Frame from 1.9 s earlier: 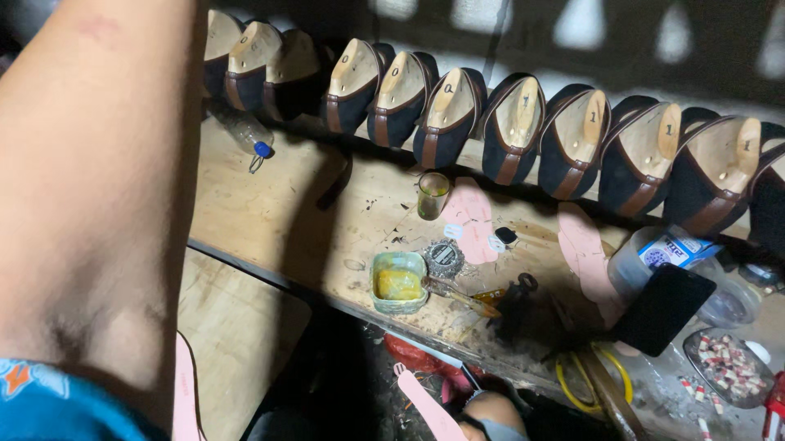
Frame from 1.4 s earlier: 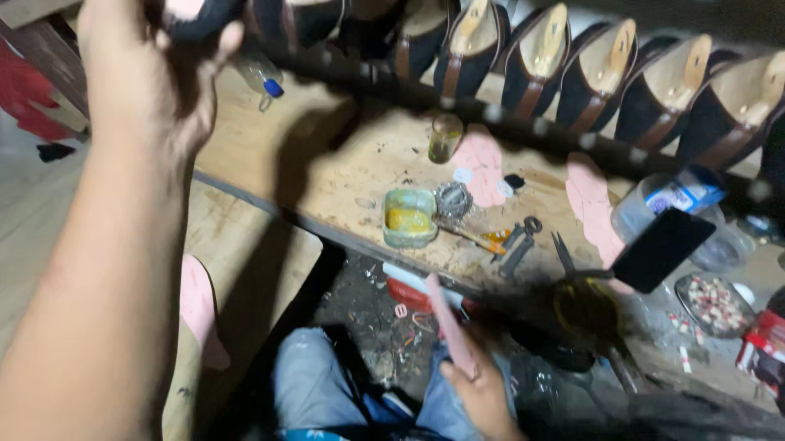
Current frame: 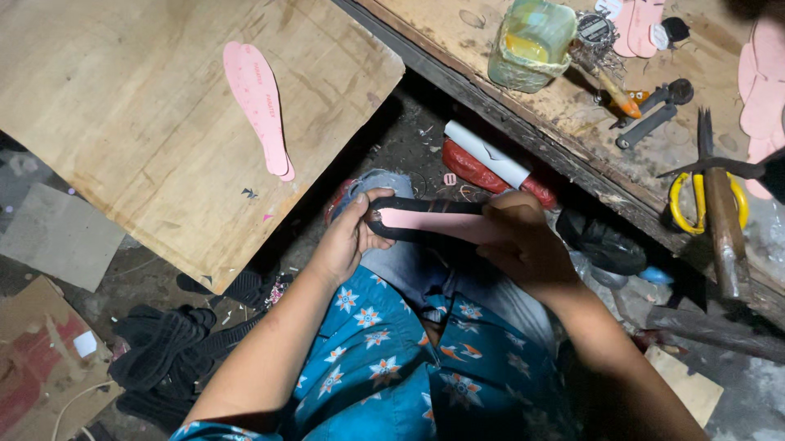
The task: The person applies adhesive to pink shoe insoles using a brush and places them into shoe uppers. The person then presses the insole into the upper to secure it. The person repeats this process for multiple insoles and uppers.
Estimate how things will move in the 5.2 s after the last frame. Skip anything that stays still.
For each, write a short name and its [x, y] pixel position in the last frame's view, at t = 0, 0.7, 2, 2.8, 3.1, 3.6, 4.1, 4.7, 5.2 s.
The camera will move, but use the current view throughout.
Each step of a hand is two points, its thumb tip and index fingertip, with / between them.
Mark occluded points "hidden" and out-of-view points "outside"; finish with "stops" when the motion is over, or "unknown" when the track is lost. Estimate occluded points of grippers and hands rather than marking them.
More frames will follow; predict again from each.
black shoe upper on a last: [432, 220] [425, 223] [436, 225] [430, 224] [425, 227] [414, 226] [438, 217] stops
pink insole: [435, 223] [428, 224] [441, 225] [433, 223] [426, 238] [411, 241] [440, 219] [444, 207] [439, 209]
wooden-handled cobbler's hammer: [724, 220] [724, 220] [724, 220] [724, 220] [724, 220] [724, 220] [724, 220] [615, 229] [526, 240]
left hand: [365, 189]/[396, 191] [386, 213]/[387, 190] [374, 209]/[380, 190] [374, 210]/[380, 192] [402, 239]/[394, 216] [408, 242]/[384, 211] [409, 215]/[390, 199] [409, 198]/[394, 194] [405, 205]/[392, 196]
right hand: [482, 256]/[487, 209] [471, 254]/[476, 211] [504, 235]/[509, 227] [495, 242]/[494, 234] [455, 244]/[473, 213] [417, 243]/[442, 226] [604, 194]/[636, 175] [614, 267]/[616, 260] [513, 270]/[527, 249]

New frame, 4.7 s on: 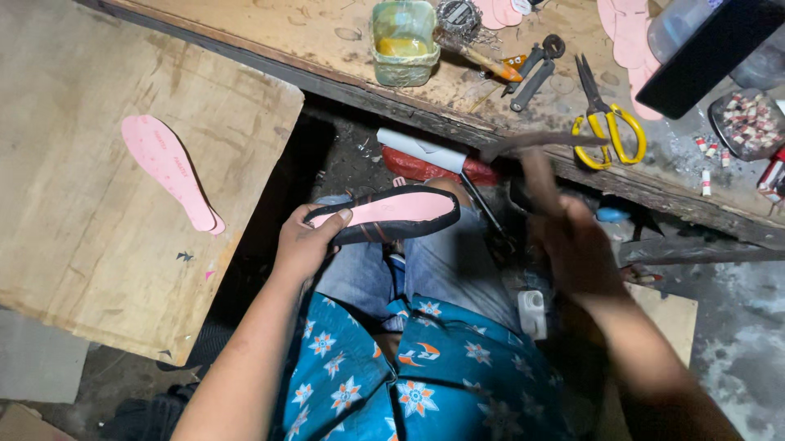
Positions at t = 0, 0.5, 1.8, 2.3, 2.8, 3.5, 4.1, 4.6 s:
wooden-handled cobbler's hammer: [542, 184] [472, 219] [440, 236] [442, 196] [403, 224] [395, 232] [390, 225] [364, 214]
left hand: [348, 213]/[336, 212] [347, 220]/[335, 215] [346, 211]/[333, 209] [343, 213]/[329, 210] [340, 206]/[329, 200] [335, 209]/[327, 201] [333, 216]/[324, 200] [348, 239]/[323, 203]
right hand: [553, 219]/[555, 212] [467, 250]/[478, 226] [440, 264]/[438, 231] [423, 233]/[440, 206] [402, 256]/[421, 243] [402, 256]/[421, 243] [397, 252]/[415, 242] [378, 258]/[391, 240]

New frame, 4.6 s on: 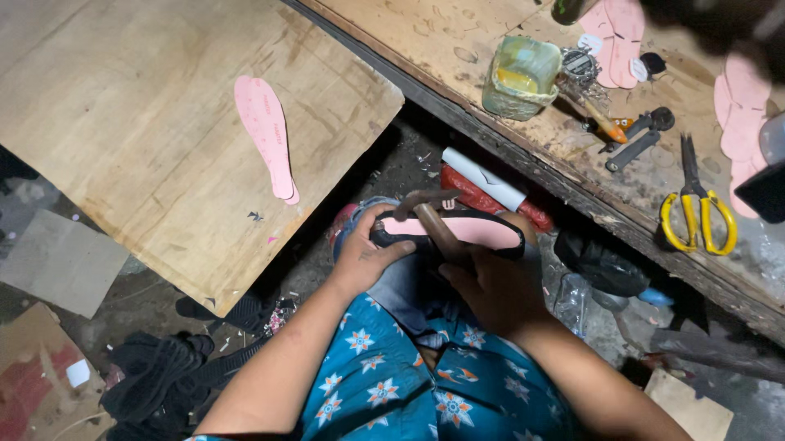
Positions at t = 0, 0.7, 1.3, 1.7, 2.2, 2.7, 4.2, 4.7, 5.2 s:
black shoe upper on a last: [446, 235] [446, 234] [446, 236] [450, 235] [451, 238] [472, 239] hidden hidden hidden
pink insole: [451, 229] [448, 227] [449, 231] [453, 229] [452, 230] [481, 236] hidden hidden hidden
wooden-handled cobbler's hammer: [438, 228] [456, 233] [529, 236] [536, 234] [485, 250] [688, 200] [709, 208] stops
left hand: [415, 247]/[401, 206] [408, 233]/[402, 204] [400, 221]/[404, 208] [401, 219]/[405, 207] [401, 220]/[403, 205] [449, 271]/[449, 211] [386, 208]/[380, 189] [390, 190]/[383, 177] [387, 191]/[381, 178]
right hand: [442, 274]/[456, 260] [456, 277]/[469, 254] [498, 272]/[507, 258] [494, 284]/[501, 274] [495, 294]/[510, 276] [666, 237]/[709, 206] unknown

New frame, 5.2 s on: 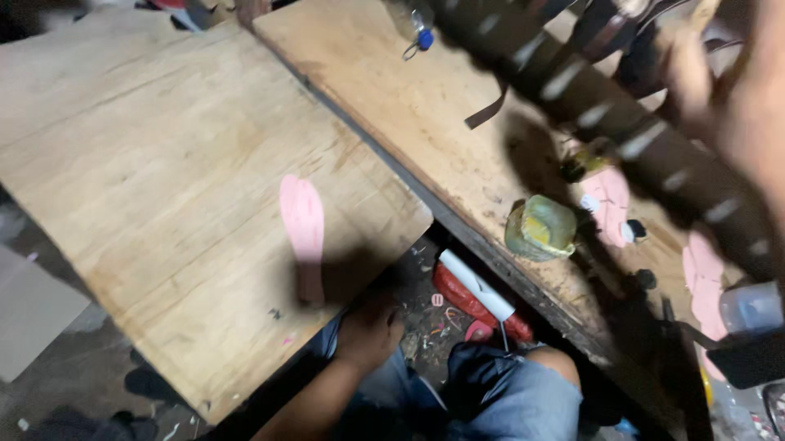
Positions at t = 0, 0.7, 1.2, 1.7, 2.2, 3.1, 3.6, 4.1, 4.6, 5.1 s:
orange-tipped glue brush: [597, 271] [597, 271] [601, 271] [578, 218] [557, 213] [568, 235] [585, 265] [571, 275] [560, 248] [585, 301]
green plastic glue tub: [541, 228] [541, 228] [541, 228] [541, 228] [541, 228] [541, 228] [554, 265] [569, 266] stops
stack of pink insoles: [303, 235] [305, 231] [339, 295] [343, 362] [372, 372] [391, 365] [494, 275] [511, 227] [442, 355] [431, 343]
left hand: [409, 311]/[403, 295] [330, 246]/[284, 222] [359, 314]/[363, 284] [356, 367]/[370, 354] [383, 391]/[395, 355] [412, 381]/[425, 362] [517, 296]/[521, 261] [528, 260]/[537, 227] [456, 372]/[469, 353] [443, 387]/[451, 349]
right hand: [616, 138]/[638, 87] [559, 348]/[549, 332] [619, 236]/[589, 238] [566, 226]/[569, 221] [537, 223]/[550, 213] [552, 241]/[558, 234] [575, 269]/[585, 258] [568, 274]/[565, 270] [553, 258]/[564, 252] [579, 314]/[574, 300]

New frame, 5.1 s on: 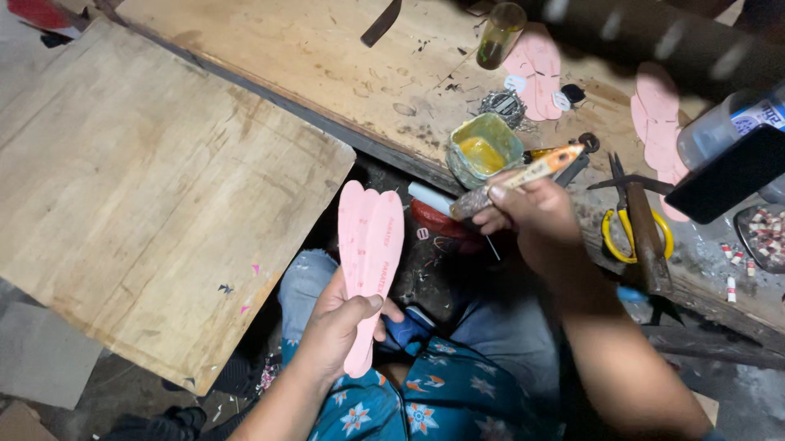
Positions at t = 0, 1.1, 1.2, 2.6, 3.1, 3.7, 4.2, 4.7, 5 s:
orange-tipped glue brush: [518, 180] [453, 246] [456, 269] [497, 207] [450, 234] [429, 301] [441, 233] [430, 236] [419, 280]
stack of pink insoles: [368, 267] [371, 272] [374, 274] [368, 266] [384, 268] [347, 251] [362, 261] [362, 254] [339, 236]
pink insole: [381, 267] [387, 271] [389, 274] [375, 262] [392, 262] [353, 244] [374, 257] [373, 248] [348, 230]
left hand: [375, 301]/[384, 266] [373, 312]/[391, 278] [376, 312]/[392, 277] [386, 306]/[386, 267] [396, 310]/[401, 266] [362, 271]/[366, 249] [368, 289]/[376, 259] [368, 286]/[378, 251] [350, 262]/[359, 235]
right hand: [497, 193]/[494, 181] [445, 258]/[449, 241] [446, 254]/[448, 242] [484, 211]/[480, 201] [435, 254]/[434, 241] [421, 321]/[406, 311] [430, 259]/[428, 242] [413, 258]/[408, 238] [411, 300]/[404, 292]

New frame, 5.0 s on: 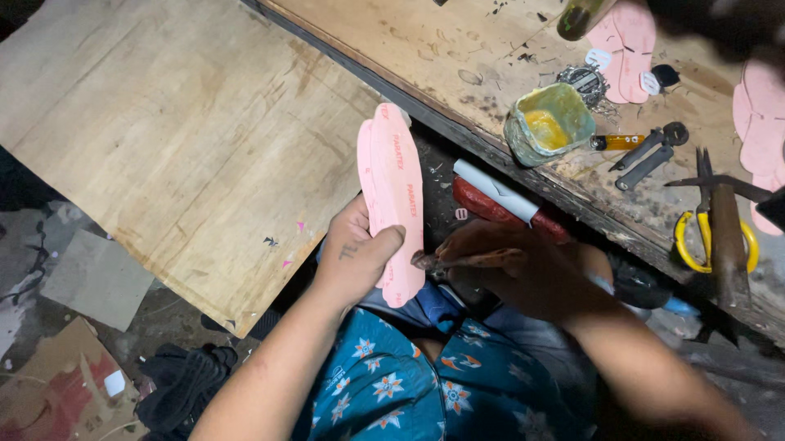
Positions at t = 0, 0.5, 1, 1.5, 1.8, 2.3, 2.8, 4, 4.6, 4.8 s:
orange-tipped glue brush: [469, 260] [499, 252] [524, 238] [562, 112] [591, 99] [510, 204] [529, 197] [570, 110] [508, 206] [503, 208]
stack of pink insoles: [390, 203] [330, 173] [338, 137] [346, 171] [361, 208] [425, 236] [424, 246] [397, 263] [420, 221] [424, 223]
pink insole: [401, 198] [333, 163] [342, 106] [364, 97] stops
left hand: [398, 232]/[410, 205] [341, 169]/[337, 149] [355, 117]/[349, 112] [355, 173]/[360, 156] [366, 223]/[374, 203] [424, 273]/[432, 210] [421, 284]/[436, 230] [396, 305]/[407, 251] [436, 271]/[439, 217] [436, 274]/[440, 217]
right hand: [458, 279]/[451, 269] [485, 266]/[477, 263] [517, 246]/[509, 242] [554, 122]/[561, 110] [582, 109]/[585, 100] [507, 227]/[515, 208] [507, 206]/[511, 193] [558, 121]/[565, 111] [494, 222]/[496, 210] [488, 226]/[490, 209]

